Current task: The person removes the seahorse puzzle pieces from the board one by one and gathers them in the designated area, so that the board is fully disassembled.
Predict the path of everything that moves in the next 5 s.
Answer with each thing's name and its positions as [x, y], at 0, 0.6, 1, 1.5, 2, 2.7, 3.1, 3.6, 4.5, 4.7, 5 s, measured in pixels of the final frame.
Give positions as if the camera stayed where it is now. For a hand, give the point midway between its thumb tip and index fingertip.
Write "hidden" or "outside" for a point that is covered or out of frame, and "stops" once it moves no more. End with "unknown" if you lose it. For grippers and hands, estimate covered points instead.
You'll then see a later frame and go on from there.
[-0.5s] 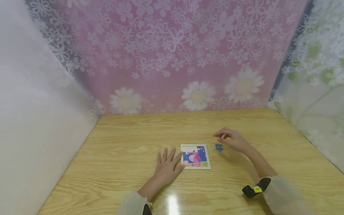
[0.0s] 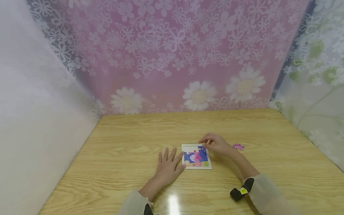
dark blue corner puzzle piece: [202, 148] [201, 149] [202, 149] [202, 149] [202, 148] [202, 147] [204, 146] [217, 144] [238, 143] [243, 143] [249, 144]
right hand: [204, 143] [203, 148] [203, 151] [203, 151] [202, 148] [204, 145] [206, 142] [217, 139] [239, 139] [244, 139] [249, 139]

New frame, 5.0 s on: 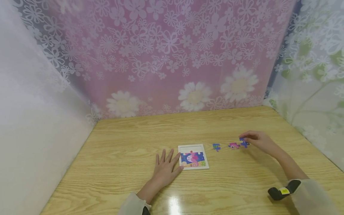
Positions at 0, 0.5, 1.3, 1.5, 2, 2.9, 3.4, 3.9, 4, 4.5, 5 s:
dark blue corner puzzle piece: [244, 142] [250, 142] stops
right hand: [244, 138] [250, 137] [252, 139] [252, 139] [252, 140] [252, 141] [252, 141] [253, 141] [253, 141] [252, 137] [230, 135]

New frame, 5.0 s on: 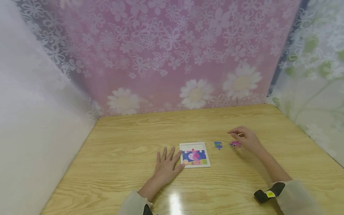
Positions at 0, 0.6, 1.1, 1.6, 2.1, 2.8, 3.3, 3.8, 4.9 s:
right hand: [232, 133] [207, 136] [191, 143] [188, 149] [189, 152] [189, 153] [190, 151] stops

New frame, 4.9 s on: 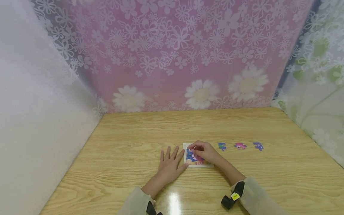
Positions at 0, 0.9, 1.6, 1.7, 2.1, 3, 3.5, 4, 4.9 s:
blue puzzle piece with white tab: [191, 153] [200, 151] [220, 150] [221, 150] [225, 153] [225, 155] stops
right hand: [194, 149] [202, 147] [222, 146] [223, 146] [228, 148] stops

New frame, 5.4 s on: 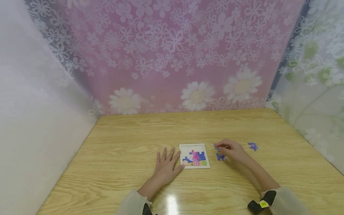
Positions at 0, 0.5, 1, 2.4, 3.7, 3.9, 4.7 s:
right hand: [219, 147] [206, 147] [198, 148] [197, 153] [198, 151] stops

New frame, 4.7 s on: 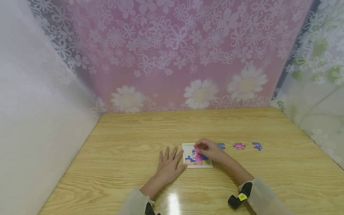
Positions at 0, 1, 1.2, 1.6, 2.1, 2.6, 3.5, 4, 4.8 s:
pink seahorse body puzzle piece: [198, 153] [200, 152] [203, 151] [215, 151] [226, 150] [234, 151] [244, 154] stops
right hand: [199, 148] [202, 147] [206, 146] [218, 145] [228, 145] [237, 146] [246, 148] [248, 150] [246, 151]

